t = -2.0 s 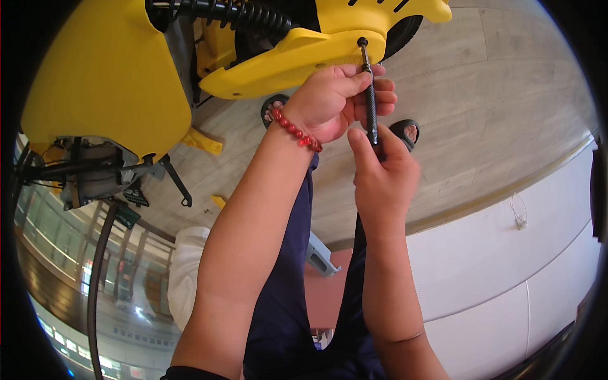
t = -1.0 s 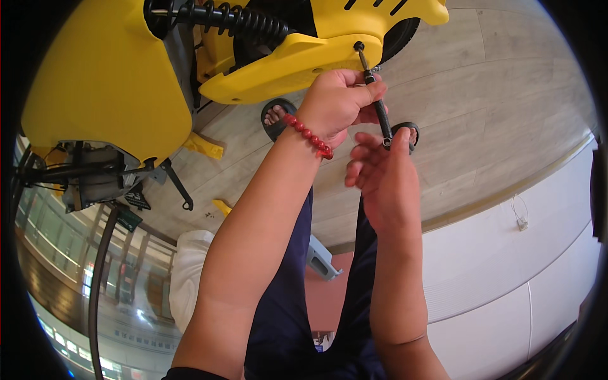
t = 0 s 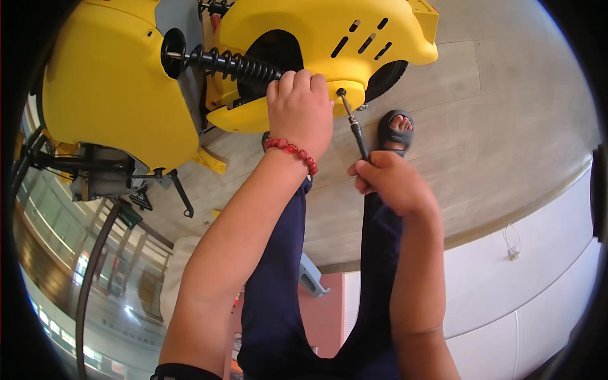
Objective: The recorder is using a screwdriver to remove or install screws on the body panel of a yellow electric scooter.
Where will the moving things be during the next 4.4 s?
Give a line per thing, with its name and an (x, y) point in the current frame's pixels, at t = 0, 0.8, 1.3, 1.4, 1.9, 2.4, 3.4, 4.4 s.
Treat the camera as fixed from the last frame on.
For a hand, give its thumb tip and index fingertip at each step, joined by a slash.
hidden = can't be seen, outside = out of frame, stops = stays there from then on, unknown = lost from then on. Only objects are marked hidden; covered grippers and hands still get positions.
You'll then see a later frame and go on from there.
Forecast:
black-handled screwdriver: (357, 133) (384, 63) (391, 69) (392, 65) (391, 70) (394, 79) (394, 91) (398, 78)
left hand: (325, 101)/(321, 81) (319, 113)/(313, 86) (322, 112)/(315, 89) (323, 113)/(315, 90) (317, 117)/(316, 91) (320, 119)/(317, 94) (318, 115)/(313, 104) (316, 114)/(315, 100)
right hand: (361, 165)/(358, 176) (366, 75)/(366, 83) (360, 81)/(361, 83) (358, 84)/(361, 84) (355, 85)/(359, 79) (357, 90)/(360, 84) (363, 101)/(363, 90) (383, 95)/(382, 103)

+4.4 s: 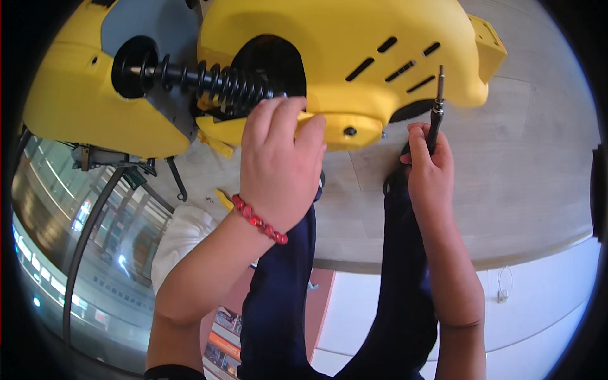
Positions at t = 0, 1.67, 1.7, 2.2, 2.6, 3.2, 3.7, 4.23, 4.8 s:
black-handled screwdriver: (437, 112) (446, 174) (448, 174) (462, 176) (445, 221) (420, 212) (421, 203) (372, 236) (417, 188)
black screw: (350, 131) (340, 159) (340, 159) hidden hidden hidden hidden hidden hidden
black screw: hidden (345, 143) (345, 143) (345, 143) (345, 143) (345, 143) (347, 180) (348, 239) (364, 173)
left hand: (317, 145)/(318, 129) (335, 157)/(334, 158) (333, 156)/(334, 159) (316, 171)/(314, 171) (314, 151)/(313, 146) (320, 123)/(310, 116) (352, 148)/(351, 144) (342, 240)/(346, 230) (303, 245)/(308, 232)
right hand: (411, 130)/(409, 138) (417, 191)/(406, 190) (420, 190)/(409, 189) (447, 171)/(444, 168) (437, 218)/(437, 219) (413, 211)/(408, 210) (411, 203)/(405, 200) (348, 246)/(348, 232) (361, 190)/(364, 177)

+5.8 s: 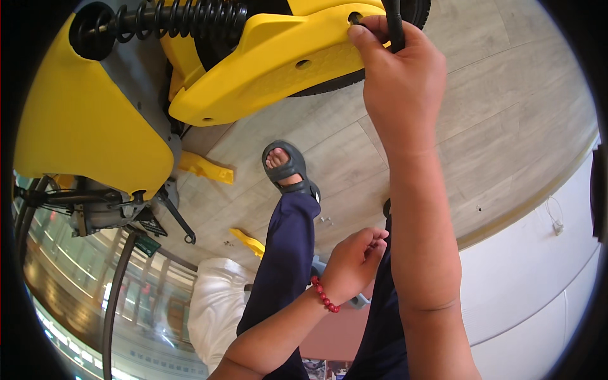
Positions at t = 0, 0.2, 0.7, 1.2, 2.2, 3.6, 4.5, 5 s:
black-handled screwdriver: (393, 17) (387, 18) (372, 19) (371, 12) (376, 5) (374, 13) (400, 91) (393, 84)
left hand: (382, 245)/(382, 237) (382, 245)/(384, 237) (380, 248)/(386, 238) (380, 249)/(388, 238) (384, 248)/(392, 238) (388, 248)/(395, 235) (384, 64)/(401, 67) (379, 53)/(396, 68)
right hand: (355, 29)/(363, 28) (358, 25)/(368, 20) (354, 19)/(370, 38) (353, 15)/(372, 27) (358, 18)/(378, 27) (361, 22)/(371, 34) (400, 126)/(403, 108) (405, 116)/(386, 111)

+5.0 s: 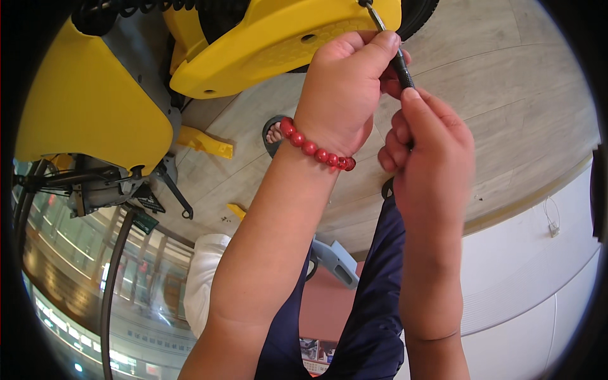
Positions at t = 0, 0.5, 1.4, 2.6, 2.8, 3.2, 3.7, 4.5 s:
black-handled screwdriver: (399, 63) (393, 76) (419, 64) (400, 70) (403, 69) (406, 62) (404, 69) (406, 77)
left hand: (386, 32)/(403, 47) (394, 30)/(410, 48) (397, 27)/(413, 40) (400, 25)/(404, 44) (392, 22)/(407, 41) (398, 22)/(413, 44) (403, 29)/(410, 49) (406, 35)/(408, 52)
right hand: (409, 95)/(391, 89) (411, 93)/(389, 103) (437, 86)/(424, 113) (418, 96)/(398, 110) (428, 84)/(399, 103) (406, 90)/(395, 117) (427, 81)/(398, 99) (416, 100)/(422, 100)

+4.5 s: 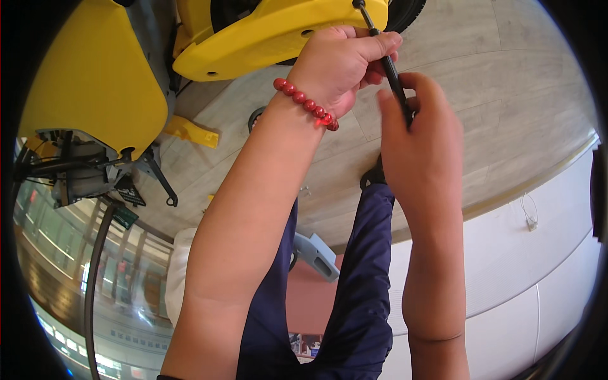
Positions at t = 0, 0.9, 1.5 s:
right hand: (397, 86)/(402, 88) (399, 82)/(396, 97) (404, 67)/(379, 92)

